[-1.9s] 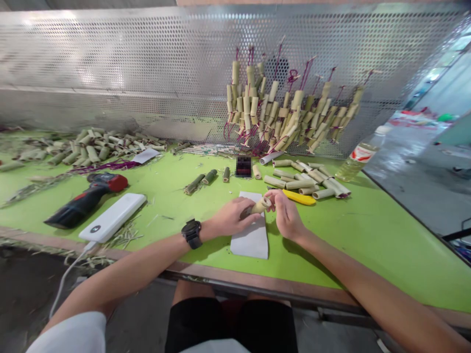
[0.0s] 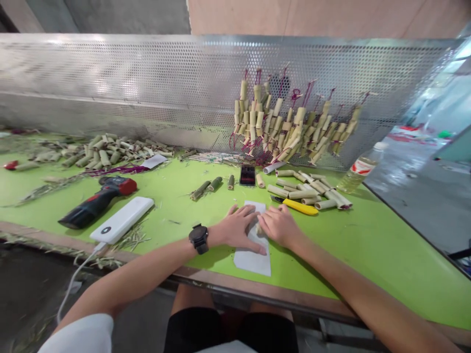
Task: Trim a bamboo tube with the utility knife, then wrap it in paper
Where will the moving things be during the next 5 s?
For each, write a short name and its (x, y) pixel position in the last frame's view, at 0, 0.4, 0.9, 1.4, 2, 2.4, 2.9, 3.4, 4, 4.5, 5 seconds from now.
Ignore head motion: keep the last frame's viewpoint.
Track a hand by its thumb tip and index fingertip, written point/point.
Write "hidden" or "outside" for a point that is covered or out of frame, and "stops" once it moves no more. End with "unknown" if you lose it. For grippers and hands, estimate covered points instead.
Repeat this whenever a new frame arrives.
short pale bamboo tube: (261, 228) (262, 230) (264, 223) (266, 223) (257, 237) (257, 236) (262, 227) (266, 222) (257, 235) (259, 234) (262, 229)

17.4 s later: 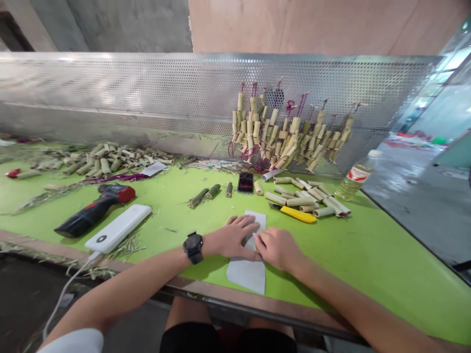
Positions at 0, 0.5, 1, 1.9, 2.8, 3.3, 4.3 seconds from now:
short pale bamboo tube: (258, 247) (264, 232) (259, 243) (262, 238) stops
right hand: (257, 229)/(264, 242) (263, 220)/(270, 233) (259, 224)/(264, 236) (261, 224)/(268, 237) (262, 223)/(270, 235) (262, 223)/(271, 237) (261, 224)/(269, 240)

